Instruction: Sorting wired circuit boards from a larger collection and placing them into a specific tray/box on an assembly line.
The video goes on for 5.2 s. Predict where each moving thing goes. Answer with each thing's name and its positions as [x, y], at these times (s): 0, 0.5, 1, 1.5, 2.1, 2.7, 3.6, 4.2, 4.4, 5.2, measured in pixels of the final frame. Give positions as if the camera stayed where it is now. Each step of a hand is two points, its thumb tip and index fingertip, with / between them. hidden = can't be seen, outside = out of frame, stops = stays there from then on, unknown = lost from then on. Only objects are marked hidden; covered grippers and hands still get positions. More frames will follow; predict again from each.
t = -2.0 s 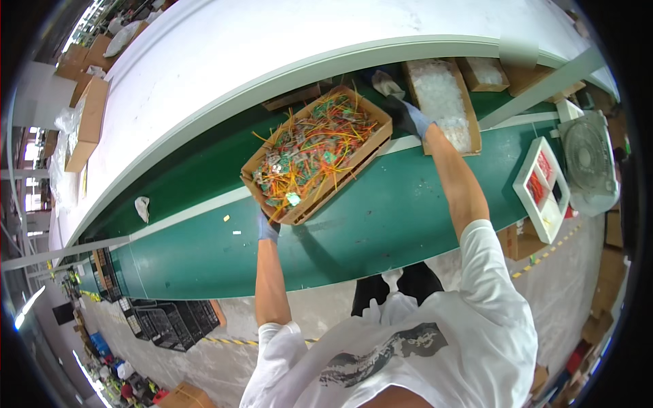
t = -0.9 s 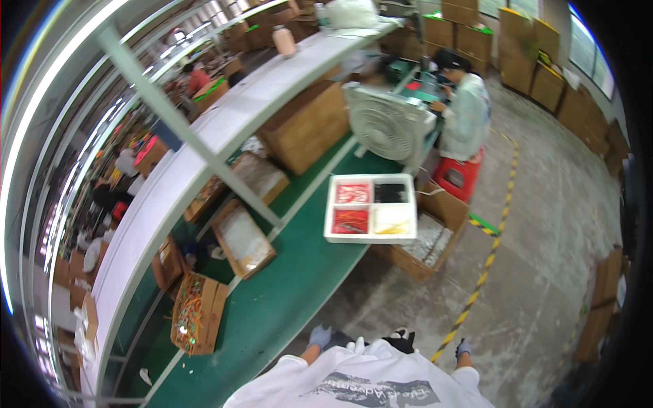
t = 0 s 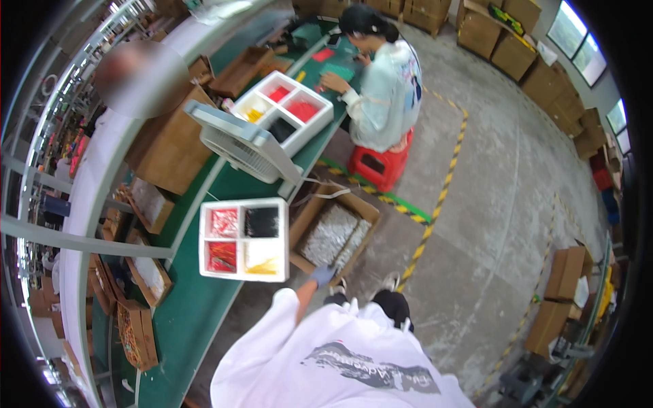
green circuit board panel with wires: hidden hidden [287, 70] [287, 70] [287, 70] [294, 72] [316, 167] [233, 346] [195, 337] [165, 319]
left hand: [340, 269]/[336, 268] [360, 302]/[357, 306] [377, 300]/[372, 301] [346, 241]/[344, 240] [350, 291]/[349, 297] [348, 264]/[349, 271] [379, 325]/[383, 322] [388, 366]/[388, 362] [355, 394]/[357, 391] outside
right hand: [416, 342]/[413, 344] [449, 224]/[444, 227] [421, 205]/[415, 204] [299, 85]/[300, 91] [301, 67]/[311, 63] [306, 69]/[310, 69] [313, 138]/[299, 145] [234, 328]/[236, 324] [195, 325]/[200, 320] [177, 313]/[177, 302]

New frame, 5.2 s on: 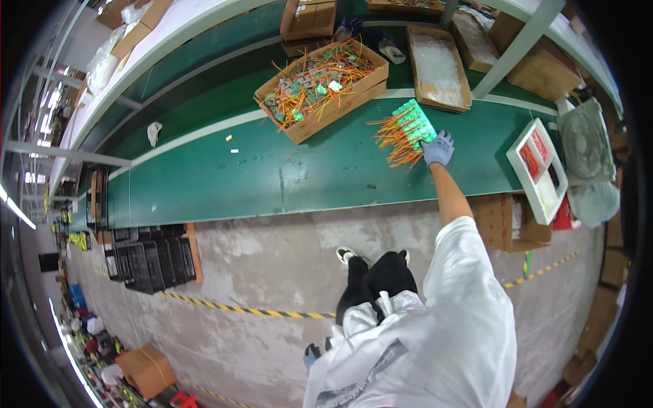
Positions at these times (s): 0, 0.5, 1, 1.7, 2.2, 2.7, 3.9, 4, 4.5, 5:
green circuit board panel with wires: [407, 133] [382, 155] [323, 189] [308, 152] [285, 148] [285, 151] [238, 145] stops
green circuit board panel with wires: hidden hidden hidden [295, 150] [228, 153] [225, 158] [238, 169] [243, 172] [237, 166] [251, 160]
left hand: [306, 339]/[310, 337] [303, 246]/[309, 236] [325, 193]/[322, 182] [301, 174]/[295, 169] [254, 160]/[237, 154] [294, 164]/[295, 153] [251, 175]/[238, 169] [253, 184]/[237, 181] [252, 181]/[246, 171] [267, 179]/[264, 173]
right hand: [424, 143]/[441, 136] [410, 165]/[413, 159] [354, 210]/[357, 192] [326, 152]/[329, 139] [312, 150]/[314, 142] [307, 155]/[312, 143] [319, 164]/[328, 160] [324, 171]/[331, 167] [264, 169]/[267, 160] [275, 169]/[278, 159]

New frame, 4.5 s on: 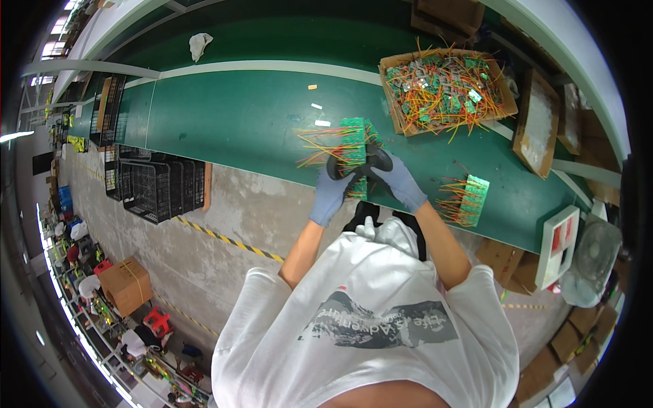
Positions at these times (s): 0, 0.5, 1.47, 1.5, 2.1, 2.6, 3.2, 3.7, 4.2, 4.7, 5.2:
green circuit board panel with wires: [349, 156] [385, 171] [396, 191] [397, 191] [407, 186] [410, 189] [396, 170] [356, 156] [295, 150] [316, 142] [316, 142]
green circuit board panel with wires: [466, 200] [466, 200] [466, 200] [466, 200] [466, 200] [466, 200] [466, 200] [466, 200] [462, 196] [464, 192] [408, 176]
left hand: [352, 171]/[344, 153] [379, 184]/[376, 173] [393, 185]/[393, 172] [395, 184]/[395, 172] [396, 185]/[391, 172] [404, 185]/[396, 169] [394, 191]/[387, 178] [353, 171]/[348, 159] [306, 170]/[295, 161] [313, 157]/[301, 144] [411, 176]/[415, 169]
right hand: [375, 167]/[376, 152] [402, 186]/[403, 171] [413, 200]/[418, 183] [415, 197]/[420, 180] [420, 185]/[426, 180] [431, 179]/[434, 173] [410, 189]/[413, 178] [371, 166]/[373, 158] [468, 193]/[477, 193] [475, 201]/[477, 202] [440, 185]/[445, 169]

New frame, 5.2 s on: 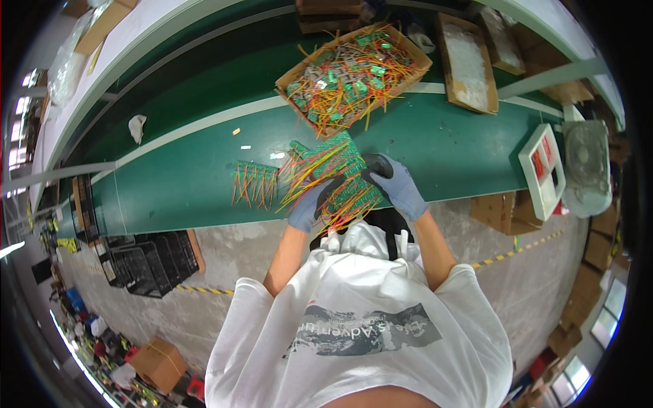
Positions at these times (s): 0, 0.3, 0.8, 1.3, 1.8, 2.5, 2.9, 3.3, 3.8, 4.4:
green circuit board panel with wires: [340, 178] [335, 184] [364, 170] [357, 167] [338, 179] [359, 180] [355, 183] [354, 179] [355, 178] [356, 173]
narrow circuit board strip with wires: hidden hidden hidden [396, 159] [398, 145] [396, 134] stops
left hand: [337, 178]/[342, 169] [339, 187]/[342, 174] [364, 178]/[360, 163] [358, 166]/[360, 160] [330, 182]/[331, 172] [352, 187]/[352, 174] [356, 193]/[347, 183] [359, 191]/[348, 177] [352, 180]/[347, 165] [356, 178]/[350, 168]
right hand: [370, 174]/[372, 156] [357, 182]/[358, 161] [376, 177]/[383, 164] [405, 160]/[405, 150] [396, 152]/[410, 139] [378, 178]/[381, 164] [372, 187]/[374, 174] [373, 185]/[376, 170] [372, 175]/[369, 159] [370, 167]/[375, 153]

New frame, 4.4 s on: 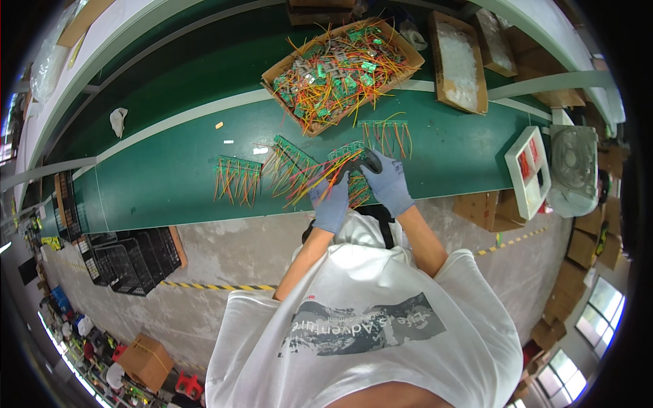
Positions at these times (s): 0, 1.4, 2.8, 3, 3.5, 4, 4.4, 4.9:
green circuit board panel with wires: [348, 173] [319, 171] [310, 183] [316, 179] [320, 169] [317, 175] [319, 173] [334, 185]
narrow circuit board strip with wires: hidden [351, 145] [367, 152] stops
left hand: [346, 176]/[340, 166] [318, 171]/[318, 166] [322, 204]/[315, 192] [321, 203]/[314, 192] [324, 195]/[322, 184] [322, 199]/[317, 191] [325, 197]/[319, 190] [330, 193]/[326, 181]
right hand: [361, 166]/[367, 152] [359, 166]/[364, 156] [334, 205]/[335, 184] [336, 202]/[338, 183] [342, 196]/[343, 175] [334, 199]/[340, 186] [335, 199]/[342, 188] [347, 182]/[347, 167]

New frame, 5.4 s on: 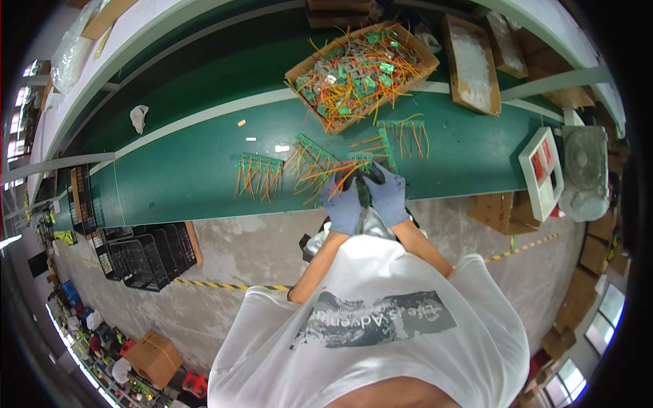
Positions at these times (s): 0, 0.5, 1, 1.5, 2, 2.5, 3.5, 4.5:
green circuit board panel with wires: [357, 177] [355, 184] [367, 177] [336, 180] [352, 179] [355, 181] [357, 140] [341, 94]
left hand: [356, 177]/[351, 168] [350, 179]/[345, 174] [360, 175]/[357, 162] [341, 164]/[339, 153] [333, 150]/[336, 142] [341, 176]/[333, 155] [369, 130]/[362, 112] [316, 123]/[309, 114]
right hand: [368, 176]/[372, 159] [368, 174]/[369, 157] [375, 170]/[380, 156] [407, 152]/[409, 143] [360, 158]/[361, 138] [359, 163]/[360, 146] [367, 92]/[362, 80] [371, 70]/[375, 73]

